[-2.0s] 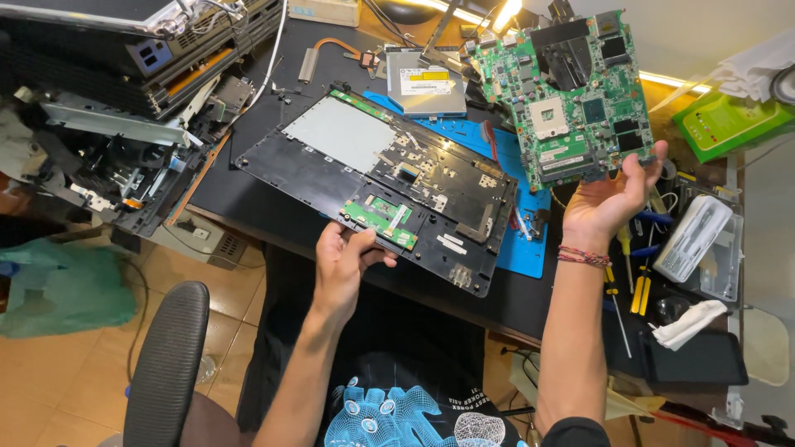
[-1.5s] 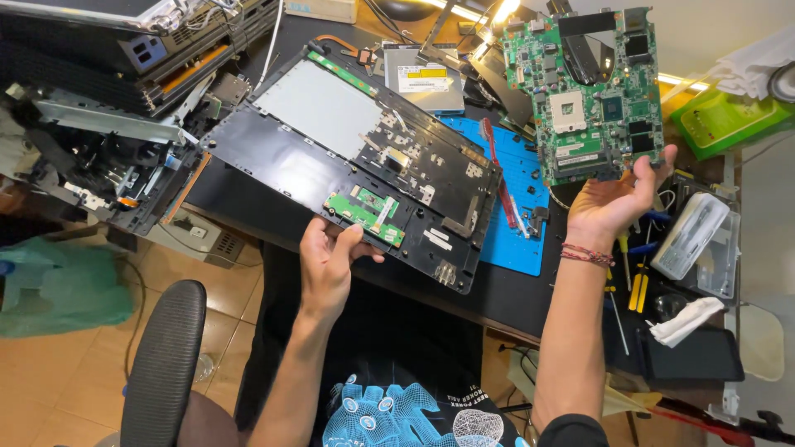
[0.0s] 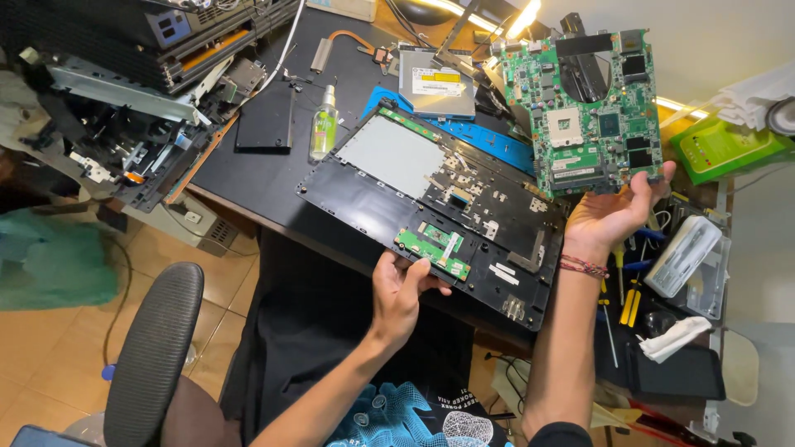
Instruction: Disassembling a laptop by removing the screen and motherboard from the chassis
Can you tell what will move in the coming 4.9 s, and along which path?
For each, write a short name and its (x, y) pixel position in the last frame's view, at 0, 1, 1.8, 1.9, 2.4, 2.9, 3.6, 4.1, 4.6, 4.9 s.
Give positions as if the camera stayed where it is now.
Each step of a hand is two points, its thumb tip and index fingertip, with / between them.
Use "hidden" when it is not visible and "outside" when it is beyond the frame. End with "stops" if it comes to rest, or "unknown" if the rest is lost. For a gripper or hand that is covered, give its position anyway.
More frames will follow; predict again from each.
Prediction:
black laptop palmrest chassis: (437, 217) (396, 179) (403, 187) (403, 188) (387, 193) stops
green laptop motherboard: (586, 114) (585, 116) (573, 117) (573, 118) (534, 133) (452, 161) (438, 160) (429, 160) (438, 187) (474, 134)
left hand: (426, 260)/(424, 254) (389, 237)/(382, 240) (408, 244)/(409, 244) (412, 249)/(400, 261) (382, 240)/(384, 255) (367, 159)/(371, 143) (363, 163)/(364, 151) (352, 162)/(355, 149) (383, 129)/(390, 119) (361, 118)/(389, 113)
right hand: (640, 176)/(676, 163) (641, 177)/(674, 162) (633, 175)/(666, 160) (632, 174)/(665, 159) (603, 172)/(630, 147) (535, 169)/(550, 146) (509, 159)/(525, 131) (504, 165)/(518, 135) (496, 184)/(481, 187) (509, 174)/(514, 162)

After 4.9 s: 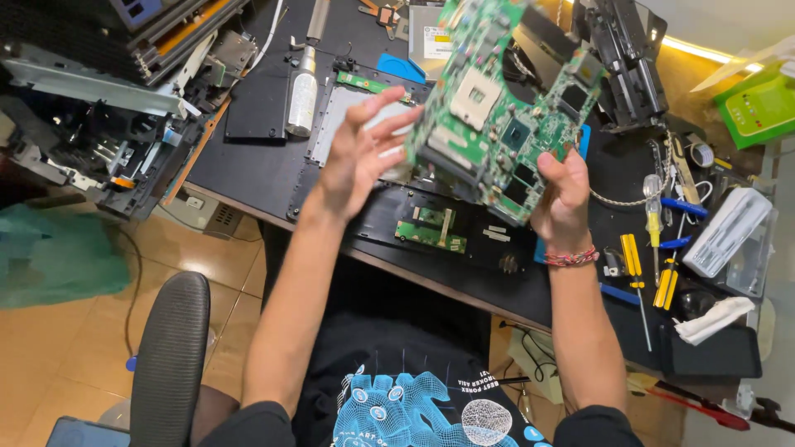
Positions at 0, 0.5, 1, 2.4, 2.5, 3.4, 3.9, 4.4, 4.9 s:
green laptop motherboard: (502, 109) (497, 104) (414, 105) (433, 153) (433, 154) (425, 149) (426, 149) (425, 148) (451, 96)
left hand: (378, 108)/(405, 92) (418, 132)/(416, 110) (330, 123)/(336, 111) (359, 159)/(363, 146) (359, 160)/(364, 147) (355, 153)/(359, 138) (354, 153)/(360, 134) (357, 153)/(362, 136) (410, 157)/(389, 147)
right hand: (543, 155)/(548, 140) (501, 189)/(483, 194) (544, 143)/(517, 130) (515, 154)/(509, 140) (517, 151)/(509, 141) (510, 158)/(500, 128) (501, 165)/(502, 131) (506, 162)/(510, 128) (524, 154)/(524, 138)

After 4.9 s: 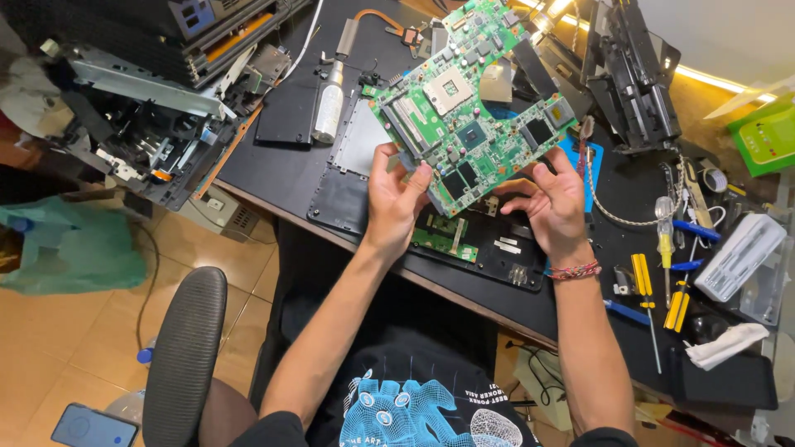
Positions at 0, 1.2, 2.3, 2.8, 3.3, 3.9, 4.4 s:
green laptop motherboard: (471, 109) (465, 136) (491, 131) (490, 137) (492, 141) (499, 142) (499, 142)
left hand: (430, 164)/(410, 154) (454, 196)/(424, 177) (479, 249)/(454, 188) (401, 197)/(387, 159) (402, 200)/(393, 176) (411, 202)/(399, 179) (411, 205)/(400, 181)
right hand: (538, 168)/(538, 153) (562, 172)/(543, 143) (575, 152)/(565, 139) (572, 149)/(568, 133) (574, 146)/(569, 127) stops

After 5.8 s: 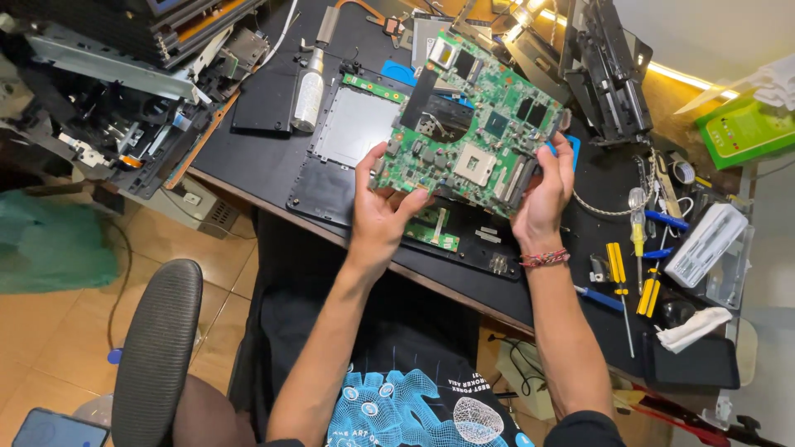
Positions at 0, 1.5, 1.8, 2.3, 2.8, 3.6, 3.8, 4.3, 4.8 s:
green laptop motherboard: (476, 137) (417, 149) (406, 154) (371, 159) (377, 163) (463, 179) (467, 184) stops
left hand: (422, 193)/(384, 148) (372, 81)/(367, 73) (359, 86)/(354, 74) (322, 85)/(319, 74) (332, 89)/(329, 80) (416, 112)/(413, 105) (425, 118)/(419, 110) (425, 126)/(419, 119) (424, 125)/(420, 115)
right hand: (548, 149)/(553, 135) (473, 175)/(485, 168) (469, 179)/(468, 164) (478, 168)/(470, 152) (476, 170)/(467, 153) (537, 153)/(543, 129) (541, 155)/(541, 137) (541, 152)/(537, 139) (545, 155)/(547, 136)

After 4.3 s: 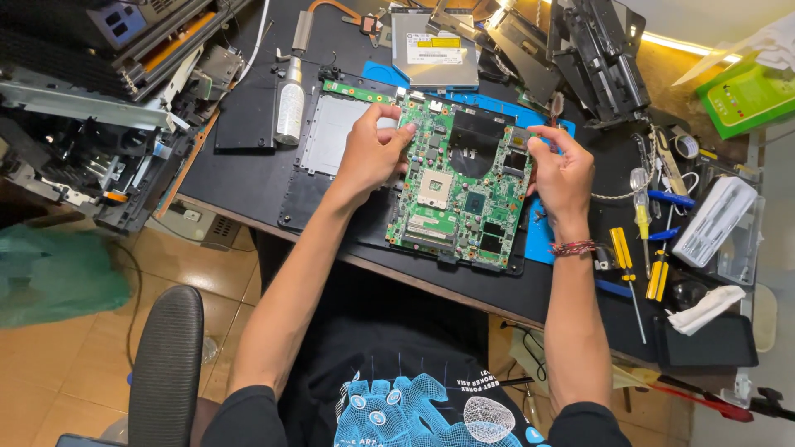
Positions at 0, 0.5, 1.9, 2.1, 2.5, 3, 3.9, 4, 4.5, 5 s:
green laptop motherboard: (460, 186) (461, 184) (539, 118) (527, 130) (500, 150) (495, 155) (502, 198) (507, 202) (482, 204) (487, 125)
left hand: (410, 128)/(404, 121) (409, 128)/(404, 117) (391, 121)/(402, 101) (416, 160)/(425, 129) (421, 174)/(436, 145) (423, 173)/(432, 151) (404, 124)/(423, 117) (408, 120)/(430, 125) (403, 164)/(416, 158) (428, 189)/(418, 168)
right hand: (532, 144)/(528, 130) (537, 146)/(537, 126) (617, 136)/(638, 119) (616, 137)/(630, 121) (588, 132)/(602, 115) (582, 133)/(595, 114) (562, 140)/(565, 112) (560, 140)/(560, 113) (584, 125)/(532, 119) (551, 150)/(556, 115)

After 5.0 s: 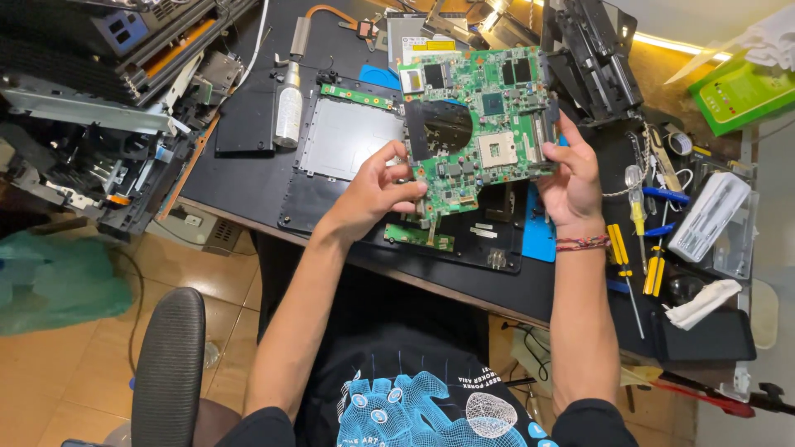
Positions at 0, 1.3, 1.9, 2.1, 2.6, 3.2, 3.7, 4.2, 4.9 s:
green laptop motherboard: (482, 124) (476, 160) (510, 137) (520, 131) (488, 157) (480, 167) (472, 164) (463, 163) (472, 174)
left hand: (425, 188)/(415, 167) (410, 177)/(414, 186) (411, 191)/(421, 164) (416, 184)/(422, 163) (416, 158)/(420, 152) (413, 153)/(420, 147) (402, 140)/(417, 137) (412, 149)/(410, 135) (420, 161)/(415, 152)
right hand: (545, 148)/(550, 114) (526, 148)/(544, 108) (564, 145)/(577, 117) (572, 148)/(587, 123) (543, 149)/(555, 115) (532, 154)/(542, 120) (524, 154)/(535, 119) (512, 152)/(527, 117) (521, 157)/(535, 116)

